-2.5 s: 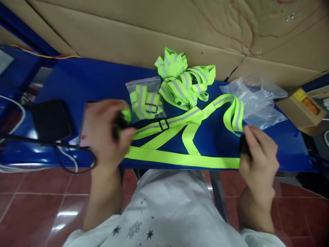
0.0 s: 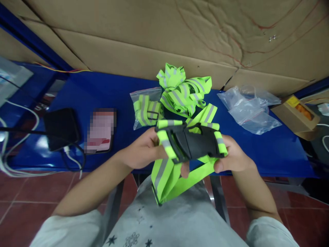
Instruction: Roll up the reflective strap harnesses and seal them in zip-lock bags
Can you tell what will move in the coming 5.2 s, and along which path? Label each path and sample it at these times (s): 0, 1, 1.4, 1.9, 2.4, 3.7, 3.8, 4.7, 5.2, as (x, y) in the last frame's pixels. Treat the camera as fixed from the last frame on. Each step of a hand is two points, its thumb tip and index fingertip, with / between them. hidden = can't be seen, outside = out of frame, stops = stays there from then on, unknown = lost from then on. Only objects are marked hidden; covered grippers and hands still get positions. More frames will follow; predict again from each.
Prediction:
neon green reflective strap harness: (188, 151) (183, 136) (182, 140) (186, 137) (185, 140) (183, 142) (182, 142) (183, 143) (185, 143)
left hand: (178, 150)/(177, 171) (176, 107)/(183, 118) (182, 114)/(193, 124) (186, 113)/(188, 116) (195, 131)/(191, 121) (195, 132)/(194, 123) (193, 130)/(192, 123) (192, 136)/(195, 130) (197, 133)/(197, 128)

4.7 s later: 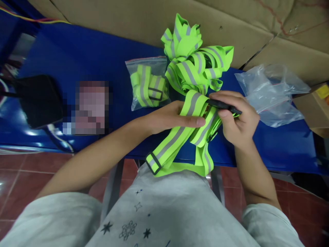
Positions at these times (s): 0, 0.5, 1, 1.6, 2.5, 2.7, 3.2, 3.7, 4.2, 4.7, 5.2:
neon green reflective strap harness: (194, 132) (197, 132) (195, 137) (193, 138) (193, 134) (193, 134) (200, 129) (191, 136) (194, 129) (196, 125) (198, 125)
left hand: (209, 125)/(209, 118) (214, 122)/(211, 115) (210, 135)/(211, 123) (211, 136)/(211, 124) (206, 129)/(207, 114) (210, 127)/(208, 117) (209, 147)/(215, 138) (202, 101)/(217, 121) (210, 114)/(208, 112) (211, 112)/(214, 114) (210, 113)/(216, 116)
right hand: (219, 116)/(211, 99) (205, 111)/(208, 92) (206, 113)/(201, 101) (202, 112)/(192, 102) (198, 120)/(201, 107) (201, 118)/(201, 106) (211, 110)/(215, 93) (207, 127)/(196, 114) (202, 117)/(201, 96) (207, 111)/(211, 90) (211, 113)/(210, 97)

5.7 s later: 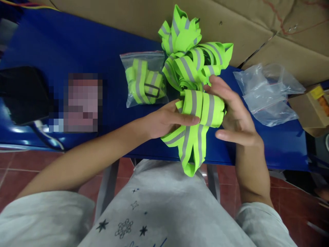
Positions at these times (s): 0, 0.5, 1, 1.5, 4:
neon green reflective strap harness: (198, 123) (199, 125) (223, 100) (248, 74) (270, 65)
left hand: (207, 122)/(210, 111) (202, 128)/(205, 107) (212, 146)/(220, 125) (218, 135)/(216, 133) (240, 142)/(241, 120)
right hand: (215, 134)/(210, 91) (200, 125)/(204, 100) (242, 103)/(239, 88) unknown

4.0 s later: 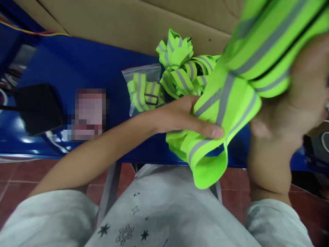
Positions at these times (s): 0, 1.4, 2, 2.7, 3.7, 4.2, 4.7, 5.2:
neon green reflective strap harness: (242, 79) (195, 128) (189, 121) (198, 122) (199, 119) (193, 123) (198, 125) (196, 117)
left hand: (225, 142)/(228, 123) (205, 145)/(212, 133) (204, 115)/(205, 112) (201, 139)/(204, 134) (206, 133)/(207, 127) (201, 112)/(210, 118) (201, 133)/(204, 124) unknown

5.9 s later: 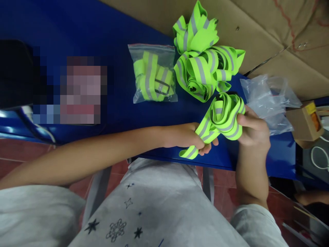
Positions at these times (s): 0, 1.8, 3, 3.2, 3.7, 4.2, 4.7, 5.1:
neon green reflective strap harness: (222, 119) (199, 124) (209, 121) (205, 120) (207, 118) (209, 118) (210, 128) (214, 129)
clear zip-lock bag: (264, 99) (264, 99) (264, 99) (264, 99) (264, 99) (263, 98) (241, 94) (265, 80)
right hand: (234, 117)/(216, 103) (191, 136)/(198, 107) (214, 106)/(209, 104) (215, 106)/(208, 105) (229, 104)/(221, 98) (256, 109)/(257, 110) (231, 116)/(229, 109) (227, 126)/(226, 116)

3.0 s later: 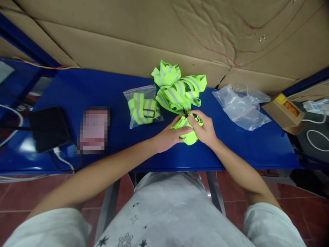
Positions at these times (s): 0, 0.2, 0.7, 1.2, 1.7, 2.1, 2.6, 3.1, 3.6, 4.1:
neon green reflective strap harness: (188, 128) (186, 129) (186, 127) (188, 126) (192, 134) (194, 134) (191, 132) (189, 130) (199, 147) (196, 148)
clear zip-lock bag: (236, 104) (236, 104) (236, 104) (233, 101) (205, 104) (212, 92) (219, 89) (248, 123) (196, 109) (200, 112)
left hand: (193, 126)/(189, 117) (194, 131)/(189, 117) (193, 128)/(186, 117) (194, 129)/(186, 116) (196, 141)/(192, 116) (197, 142)/(195, 120) unknown
right hand: (187, 117)/(186, 116) (188, 117)/(186, 117) (199, 113)/(195, 110) (230, 110)/(233, 111) (204, 121)/(201, 116) (201, 129)/(195, 122) (198, 140)/(188, 138) (203, 141)/(196, 136) (204, 128)/(194, 123) (203, 134)/(193, 130)

